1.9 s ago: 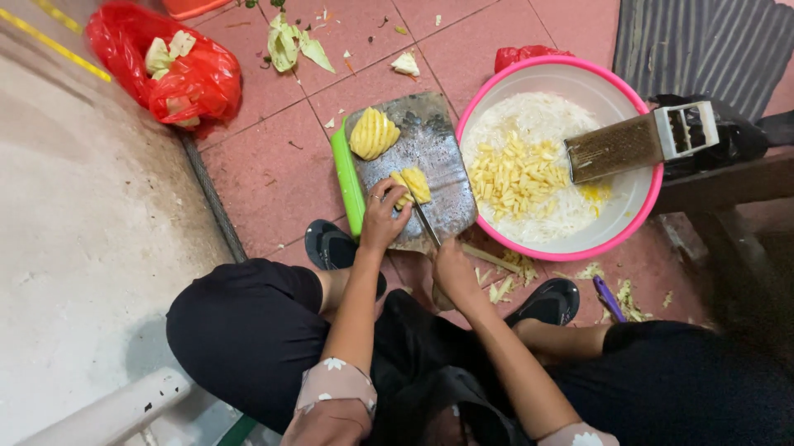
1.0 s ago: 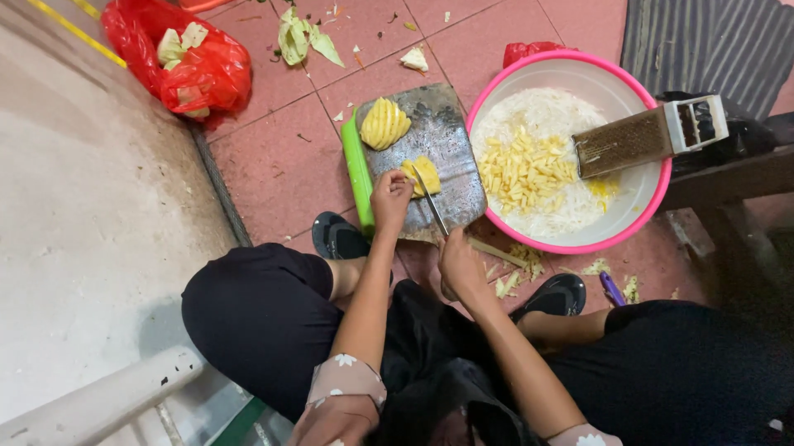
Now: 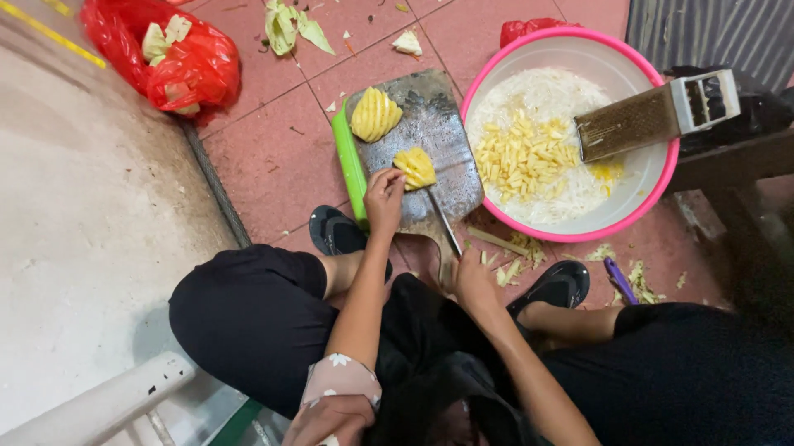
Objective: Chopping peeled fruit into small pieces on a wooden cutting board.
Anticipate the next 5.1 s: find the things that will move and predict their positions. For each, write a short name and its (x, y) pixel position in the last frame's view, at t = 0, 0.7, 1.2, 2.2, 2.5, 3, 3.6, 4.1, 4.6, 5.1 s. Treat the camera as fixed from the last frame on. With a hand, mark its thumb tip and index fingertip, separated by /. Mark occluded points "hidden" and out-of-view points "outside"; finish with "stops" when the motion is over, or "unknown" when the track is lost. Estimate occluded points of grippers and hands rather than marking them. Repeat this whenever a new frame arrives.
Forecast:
red-handled kitchen knife: (445, 227) (422, 200) (409, 184) (491, 225) (493, 224) (461, 210) (460, 207) (448, 189) (496, 197) (457, 214)
small peeled pineapple piece: (414, 168) (414, 166) (409, 164) (420, 168) (411, 176) (434, 176) stops
left hand: (404, 179)/(400, 173) (402, 176)/(399, 174) (404, 178)/(399, 171) (396, 168)/(414, 150) (403, 177)/(423, 163) (445, 196)/(427, 160) (439, 190)/(441, 181) stops
right hand: (451, 263)/(466, 267) (429, 226)/(440, 232) (416, 209)/(428, 210) (486, 254)/(492, 256) (486, 255)/(492, 260) (464, 243)/(475, 249) (464, 236)/(475, 242) (454, 213)/(464, 221) (495, 221)/(506, 231) (461, 241)/(471, 247)

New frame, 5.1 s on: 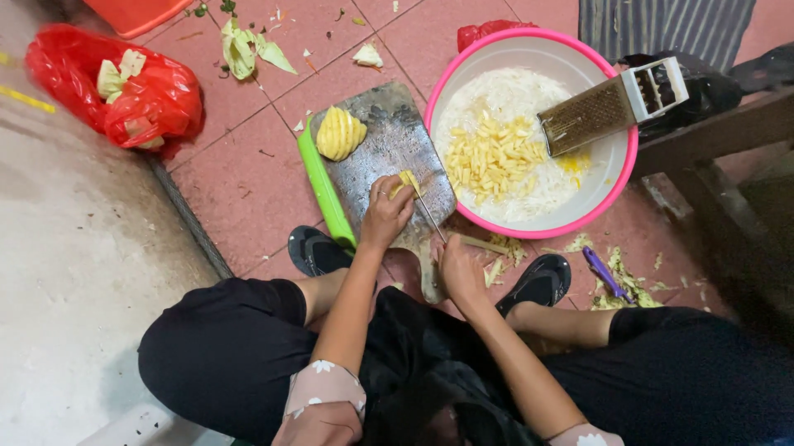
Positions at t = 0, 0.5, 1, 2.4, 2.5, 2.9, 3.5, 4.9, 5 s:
red-handled kitchen knife: (433, 222) (431, 223) (442, 226) (482, 194) (457, 217) (429, 227) (423, 219) (435, 219) (429, 215)
left hand: (411, 199)/(412, 192) (410, 199)/(412, 193) (410, 203)/(407, 191) (409, 208)/(397, 191) (408, 208)/(399, 192) (407, 206)/(405, 194) (404, 204)/(404, 194) (403, 204)/(392, 188) (402, 205)/(393, 191)
right hand: (439, 248)/(450, 253) (440, 248)/(450, 247) (445, 251)/(457, 255) (482, 218)/(492, 227) (459, 239)/(473, 242) (437, 255)/(451, 259) (431, 244)/(443, 246) (443, 250)/(455, 255) (437, 244)/(452, 249)

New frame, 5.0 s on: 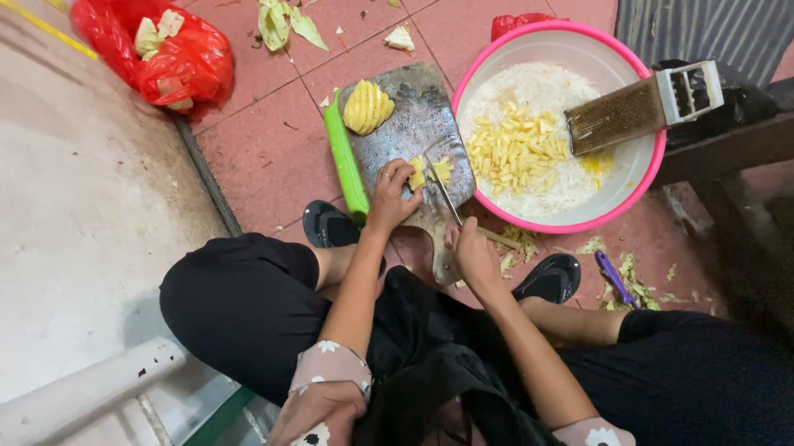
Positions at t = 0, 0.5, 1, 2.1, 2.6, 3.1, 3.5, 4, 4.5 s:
red-handled kitchen knife: (447, 201) (432, 203) (443, 220) (436, 205) (434, 200) (429, 197) (469, 199) (424, 193) (434, 198)
small peeled pineapple piece: (417, 172) (418, 171) (419, 172) (419, 170) (419, 169) (428, 171) (447, 164) (431, 168) hidden
left hand: (421, 189)/(414, 173) (417, 186)/(415, 172) (416, 186)/(411, 173) (415, 182)/(409, 168) (413, 180)/(408, 168) (415, 182)/(410, 171) (423, 180)/(428, 152) (529, 145)/(545, 119) (537, 61)/(552, 39)
right hand: (452, 229)/(466, 237) (436, 228)/(448, 233) (449, 248)/(464, 251) (444, 237)/(455, 239) (443, 227)/(456, 234) (437, 224)/(450, 228) (471, 227)/(485, 235) (431, 221)/(441, 225) (439, 229)/(450, 231)

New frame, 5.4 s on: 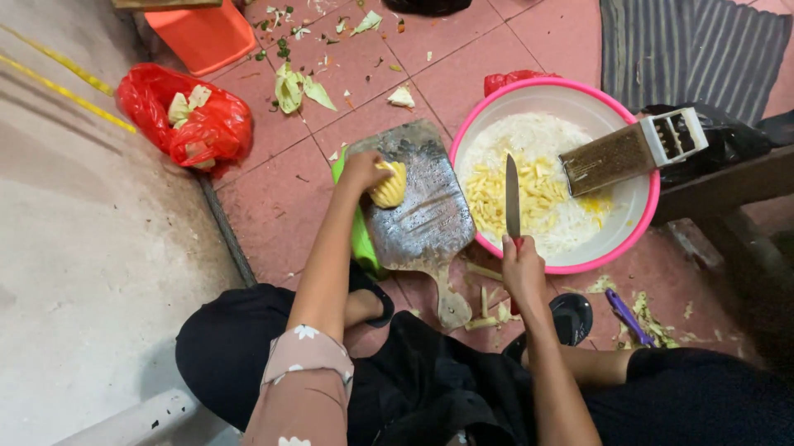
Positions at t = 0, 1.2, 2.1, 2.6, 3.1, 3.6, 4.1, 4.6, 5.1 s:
red-handled kitchen knife: (512, 211) (421, 210) (413, 211) (412, 210) (413, 229) (405, 202) (404, 205) (432, 238) (434, 239)
large grooved pineapple piece: (388, 183) (404, 200) (398, 207) (398, 207) (398, 207) (393, 181) (391, 181) (381, 207) (406, 215)
left hand: (392, 180)/(381, 168) (409, 206)/(401, 193) (460, 166)/(459, 115) (457, 164)/(457, 116) (423, 147)/(418, 122) (404, 191)/(402, 164) (401, 174)/(392, 149) (400, 194)/(384, 180) (409, 218)/(405, 201)
right hand: (505, 239)/(512, 247) (424, 235)/(439, 243) (421, 234)/(437, 238) (420, 234)/(436, 238) (420, 249)/(433, 254) (409, 213)/(423, 215) (413, 227)/(425, 229) (438, 269)/(450, 277) (437, 267)/(446, 273)

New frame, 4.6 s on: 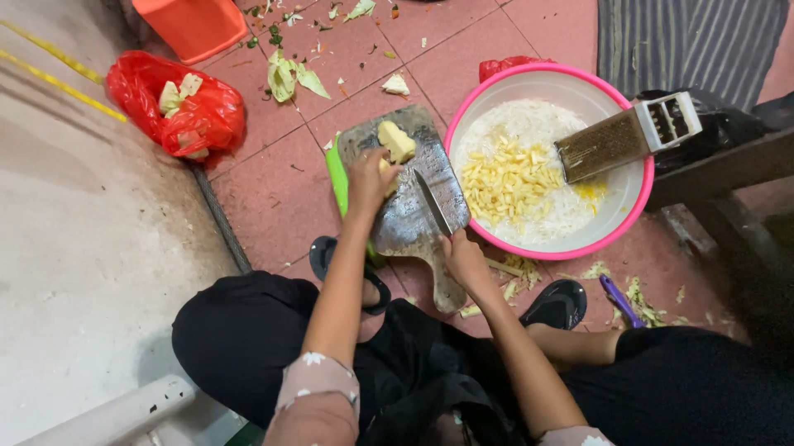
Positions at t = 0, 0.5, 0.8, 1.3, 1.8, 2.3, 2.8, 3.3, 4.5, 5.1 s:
red-handled kitchen knife: (435, 211) (437, 210) (437, 207) (435, 210) (432, 206) (421, 193) (420, 192) (423, 209) (427, 220) (478, 211)
large grooved pineapple piece: (386, 175) (409, 184) (417, 183) (414, 182) (412, 189) (413, 192) (414, 192) (416, 194) (392, 195) (406, 214)
left hand: (403, 170)/(387, 157) (412, 193)/(408, 177) (421, 193)/(415, 170) (416, 191)/(416, 178) (417, 193)/(416, 181) (415, 195)/(414, 184) (416, 194)/(414, 184) (414, 195)/(412, 186) (394, 187)/(385, 180) (422, 183)/(409, 178)
right hand: (442, 239)/(454, 248) (441, 237)/(450, 244) (442, 236)/(451, 242) (441, 239)/(452, 245) (442, 232)/(450, 238) (429, 215)/(438, 218) (427, 218)/(438, 222) (429, 233)/(440, 238) (437, 245)/(450, 249) (474, 241)/(480, 257)

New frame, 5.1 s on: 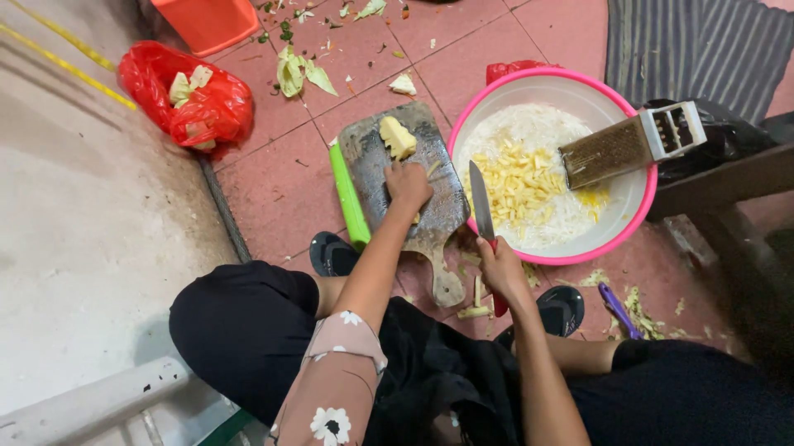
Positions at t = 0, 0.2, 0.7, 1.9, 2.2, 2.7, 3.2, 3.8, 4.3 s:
red-handled kitchen knife: (483, 213) (488, 213) (480, 214) (446, 214) (437, 196) (453, 236) (448, 221) (440, 207) (448, 221)
large grooved pineapple piece: (414, 214) (414, 214) (410, 195) (421, 189) (420, 188) (425, 188) stops
thin pineapple core strip: (431, 171) (417, 148) (369, 129) stops
left hand: (428, 183)/(416, 177) (419, 167)/(406, 164) (429, 215)/(397, 193) (429, 204)/(422, 183) (428, 206)/(421, 185) (429, 204)/(422, 186) (430, 202)/(426, 187) stops
right hand: (477, 243)/(483, 258) (483, 240)/(485, 256) (474, 239)/(484, 252) (451, 241)/(462, 249) (444, 222)/(455, 229) (466, 270)/(478, 276) (456, 253)/(467, 260) (447, 238)/(459, 241) (456, 255)/(468, 262)

